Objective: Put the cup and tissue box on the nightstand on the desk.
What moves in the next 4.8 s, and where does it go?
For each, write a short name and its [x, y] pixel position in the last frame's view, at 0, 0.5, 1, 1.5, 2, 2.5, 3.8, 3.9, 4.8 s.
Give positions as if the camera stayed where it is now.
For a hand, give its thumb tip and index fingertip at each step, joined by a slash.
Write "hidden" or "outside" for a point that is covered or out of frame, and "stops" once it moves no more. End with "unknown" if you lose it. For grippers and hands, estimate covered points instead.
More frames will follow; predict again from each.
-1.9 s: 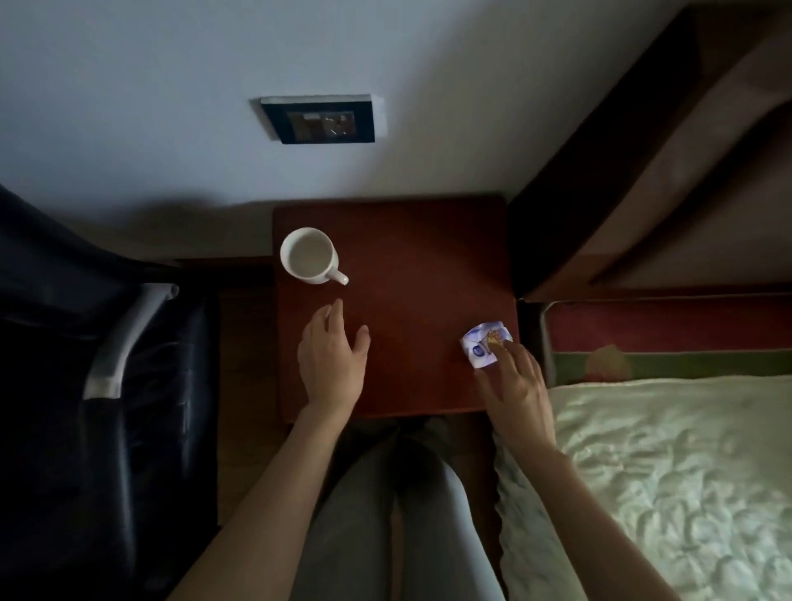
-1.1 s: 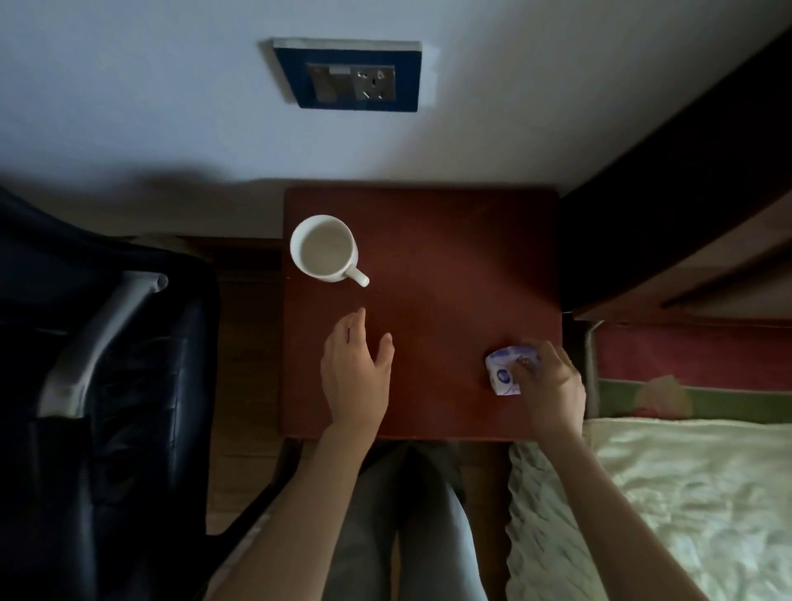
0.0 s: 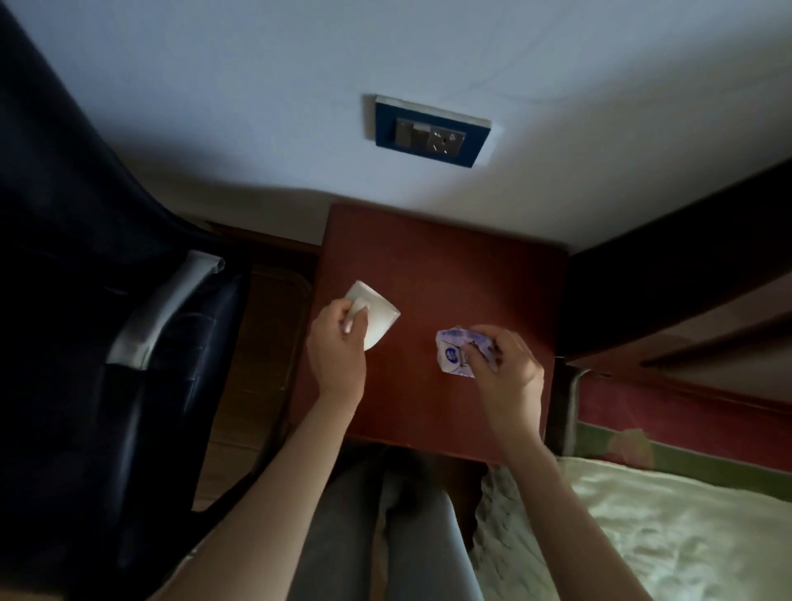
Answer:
white ceramic cup: [371, 315] [235, 480] outside hidden hidden hidden hidden hidden hidden
small purple tissue pack: [465, 352] [404, 474] outside hidden hidden hidden hidden hidden outside
left hand: [361, 307]/[362, 312] [217, 499]/[207, 487] outside unknown
right hand: [471, 347]/[471, 333] [410, 467]/[410, 449] outside unknown

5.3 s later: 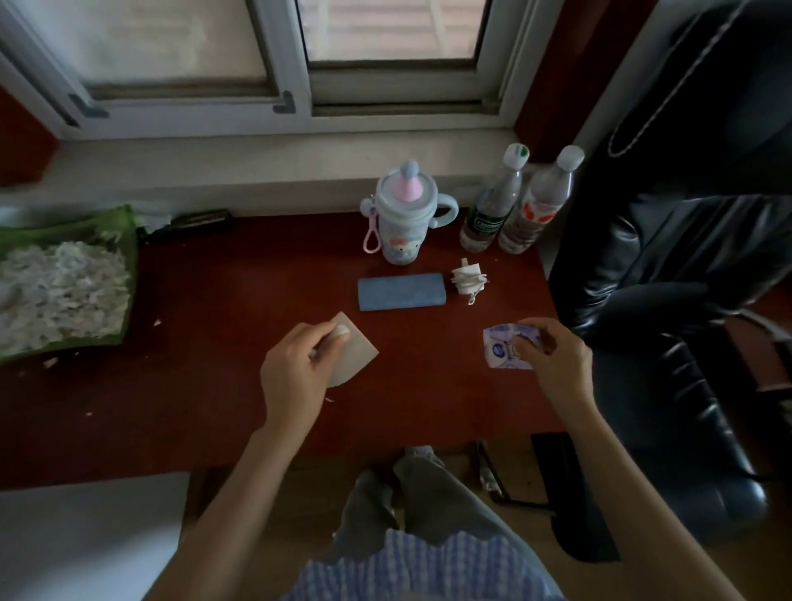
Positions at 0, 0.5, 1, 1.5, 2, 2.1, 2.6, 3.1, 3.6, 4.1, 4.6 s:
white ceramic cup: [348, 349] [364, 303] [368, 297] [346, 313] [296, 313] [289, 309] [299, 255] [315, 227] [317, 237] [300, 245] [326, 231]
small purple tissue pack: [512, 346] [523, 299] [510, 290] [501, 288] [514, 288] stops
left hand: [346, 333]/[337, 324] [361, 285]/[351, 280] [363, 279]/[355, 274] [338, 295]/[329, 291] [288, 297]/[279, 293] [280, 293]/[274, 289] [290, 235]/[290, 235] [306, 219]/[307, 225] [306, 255]/[300, 255] [299, 276]/[294, 275] [323, 260]/[317, 262]
right hand: [516, 341]/[519, 325] [529, 289]/[529, 279] [519, 283]/[521, 269] [491, 288]/[496, 271] [381, 370]/[383, 333] [369, 376]/[376, 335] [360, 365]/[374, 325] stops

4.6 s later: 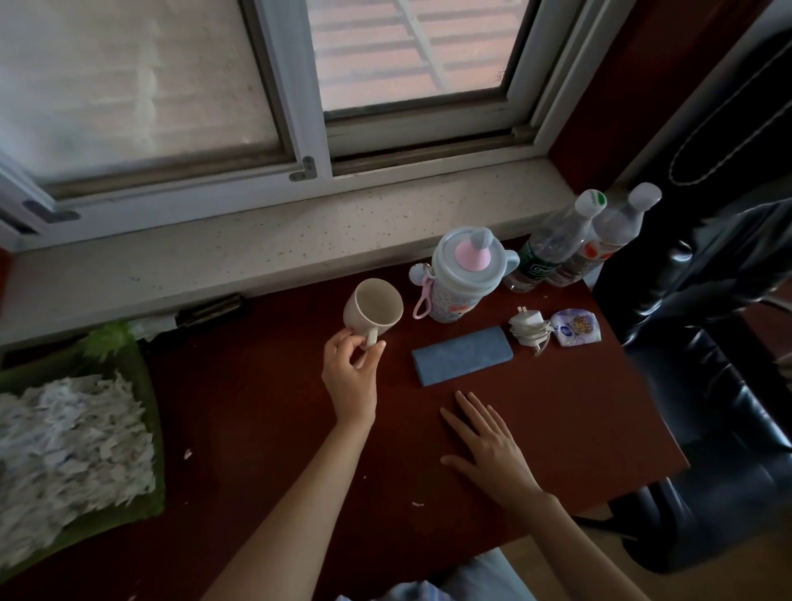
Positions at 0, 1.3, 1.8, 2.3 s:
left hand: [381, 344]/[372, 346] [389, 332]/[379, 328] [377, 349]/[362, 334] [370, 434]/[344, 414]
right hand: [442, 454]/[444, 405] [441, 455]/[443, 404] [442, 452]/[443, 401] [473, 438]/[461, 399]

